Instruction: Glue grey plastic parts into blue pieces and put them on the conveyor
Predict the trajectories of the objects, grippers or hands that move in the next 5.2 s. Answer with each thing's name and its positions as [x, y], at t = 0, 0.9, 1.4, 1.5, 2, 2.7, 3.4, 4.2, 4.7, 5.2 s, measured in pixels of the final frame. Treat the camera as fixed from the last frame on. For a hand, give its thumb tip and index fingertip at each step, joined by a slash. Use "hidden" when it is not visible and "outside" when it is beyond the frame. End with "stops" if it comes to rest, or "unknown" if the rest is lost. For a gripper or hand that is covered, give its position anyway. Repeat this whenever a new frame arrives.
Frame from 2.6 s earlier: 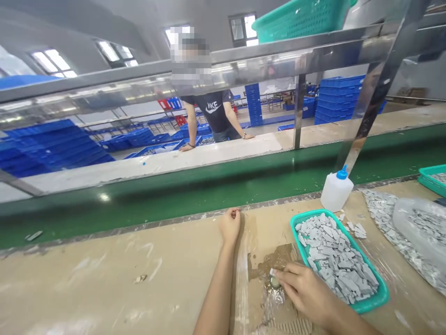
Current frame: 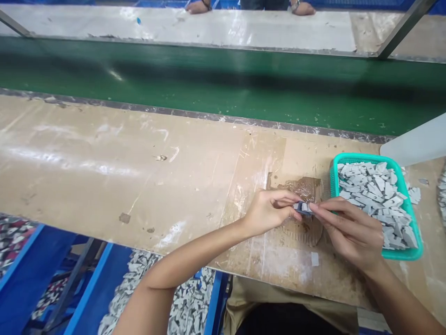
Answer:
blue plastic piece: [302, 208] [298, 210] [298, 209] [295, 207] [278, 198] [272, 103] [177, 90] stops
small grey plastic part: [306, 207] [299, 205] [302, 207] [300, 206] [280, 188] [277, 104] [183, 90] stops
small grey plastic part: hidden hidden hidden hidden hidden hidden hidden [309, 203] [293, 199] [291, 201]
left hand: [304, 214]/[303, 206] [301, 214]/[303, 206] [298, 210]/[301, 206] [300, 209]/[300, 204] [285, 198]/[282, 188] [274, 104]/[270, 101] [313, 162]/[315, 157] [301, 197]/[304, 190] [251, 150]/[255, 145] [255, 147]/[257, 146]
right hand: [322, 217]/[316, 208] [318, 216]/[304, 205] [323, 222]/[316, 210] [318, 220]/[314, 206] [340, 204]/[344, 183] [351, 185]/[343, 182] [348, 182]/[341, 182] [309, 206]/[303, 202] [304, 208]/[294, 202] [299, 211]/[292, 205]

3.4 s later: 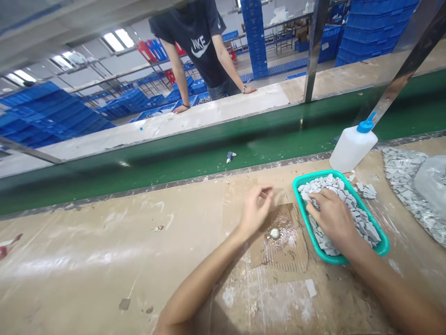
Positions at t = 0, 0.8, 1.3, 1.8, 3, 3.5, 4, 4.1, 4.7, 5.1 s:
blue plastic piece: hidden [314, 143] [314, 143] [314, 143] [314, 143] [266, 151] [251, 216] [258, 226] [272, 241] [266, 242]
small grey plastic part: hidden [263, 235] [239, 239] [236, 242] [268, 225] [272, 227] [260, 232] [253, 236] [230, 246] [231, 243]
left hand: [273, 193]/[275, 188] [268, 227]/[271, 219] [230, 197]/[231, 193] [232, 194]/[233, 193] [270, 157]/[272, 148] [270, 154]/[269, 148] [257, 224]/[252, 219] [263, 235]/[258, 227] [271, 247]/[272, 240] [272, 248]/[271, 243]
right hand: [309, 199]/[307, 199] [278, 232]/[275, 230] [279, 235]/[270, 232] [278, 240]/[271, 235] [281, 235]/[271, 232] [281, 234]/[272, 235] [285, 230]/[271, 226] [286, 234]/[270, 228] [285, 243]/[263, 240] [284, 246]/[262, 240]

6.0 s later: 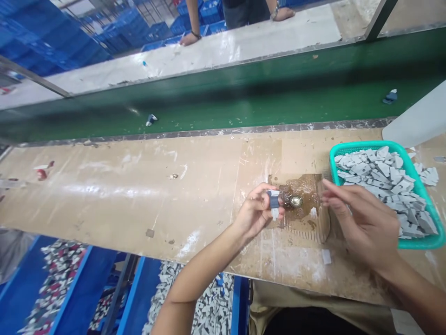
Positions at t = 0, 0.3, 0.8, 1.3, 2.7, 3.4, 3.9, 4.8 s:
blue plastic piece: [274, 202] [280, 193] [269, 108] [155, 122] stops
blue plastic piece: [390, 97] [390, 97] [390, 97] [390, 97] [390, 97] [390, 97] [291, 100] [268, 180]
small grey plastic part: [275, 193] [281, 186] [273, 108] [159, 120] stops
small grey plastic part: hidden hidden hidden [349, 182] [283, 202] [290, 197] [298, 196] [297, 198]
left hand: [275, 202]/[273, 191] [282, 190]/[280, 184] [266, 110]/[264, 107] [337, 176]/[336, 171] [253, 145]/[257, 149] [262, 126]/[264, 123] [288, 107]/[287, 105] [276, 182]/[277, 177]
right hand: [331, 203]/[324, 182] [396, 166]/[386, 149] [352, 179]/[347, 183] [349, 184]/[344, 180] [303, 211]/[288, 203] [307, 208]/[293, 200] [311, 207]/[293, 199] [310, 205]/[297, 198]

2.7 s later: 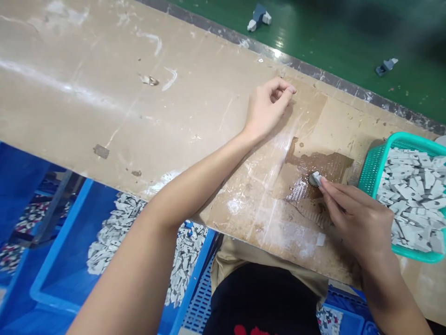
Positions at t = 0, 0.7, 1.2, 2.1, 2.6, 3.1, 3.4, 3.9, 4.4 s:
blue plastic piece: [385, 67] [385, 67] [378, 40] [364, 136] [351, 183] [346, 189] [349, 190] [371, 183] [342, 146]
small grey plastic part: [317, 177] [336, 175] [335, 177] [346, 179] [372, 187] [364, 185] [363, 185] [364, 178] [331, 137]
left hand: [294, 86]/[293, 96] [314, 63]/[317, 61] [355, 56]/[351, 54] [330, 148]/[327, 141] [331, 190]/[333, 183] [330, 193]/[333, 187] [330, 194]/[334, 185] [350, 188]/[347, 171] [323, 154]/[323, 136]
right hand: [325, 194]/[314, 180] [337, 193]/[328, 179] [338, 193]/[320, 178] [346, 192]/[335, 179] [359, 204]/[385, 191] [361, 205]/[368, 190] [361, 208]/[367, 189] [373, 196]/[409, 163] [444, 181]/[435, 165]

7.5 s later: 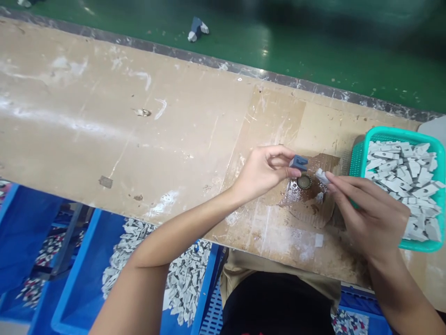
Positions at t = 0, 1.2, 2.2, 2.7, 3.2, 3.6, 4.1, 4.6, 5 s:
blue plastic piece: [299, 163] [312, 187] [296, 145] [279, 51] [251, 46] stops
blue plastic piece: outside outside outside outside [437, 63] outside hidden [294, 149] [289, 156]
small grey plastic part: [321, 175] [314, 183] [297, 141] [282, 55] [258, 47] stops
small grey plastic part: hidden hidden hidden hidden [377, 167] [413, 170] [329, 185] [306, 180] [304, 180]
left hand: [304, 174]/[301, 164] [312, 196]/[312, 187] [304, 143]/[297, 123] [280, 47]/[277, 47] [374, 96]/[369, 80] [373, 86]/[361, 87] [325, 161]/[307, 144] [301, 150]/[301, 134] [304, 153]/[310, 141]
right hand: [332, 191]/[327, 172] [331, 200]/[318, 186] [426, 175]/[409, 159] [367, 177]/[353, 183] [384, 173]/[369, 174] [416, 173]/[402, 164] [340, 187]/[324, 182] [316, 192]/[305, 184] [314, 193]/[306, 184]

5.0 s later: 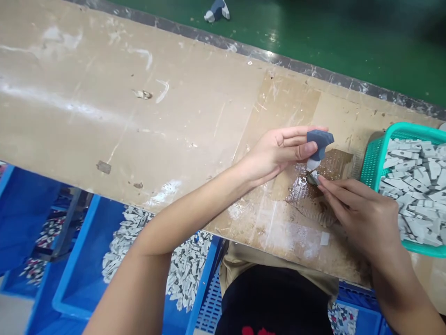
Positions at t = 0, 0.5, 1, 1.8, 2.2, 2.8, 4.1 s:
blue plastic piece: [318, 144] [318, 147] [350, 179] [377, 179] [362, 175] [292, 38] outside
blue plastic piece: outside outside outside outside outside outside [371, 139]
small grey plastic part: [315, 176] [327, 172] [355, 179] [355, 175] [330, 160] [290, 46] outside
left hand: [322, 145]/[328, 133] [314, 160]/[317, 151] [318, 189]/[326, 183] [325, 188]/[328, 175] [321, 168]/[316, 159] [294, 40]/[291, 32] [338, 139]/[331, 132]
right hand: [325, 191]/[317, 181] [335, 189]/[330, 177] [346, 196]/[358, 183] [346, 195]/[332, 179] [435, 192]/outside [395, 170]/[380, 164] [390, 170]/[378, 170]

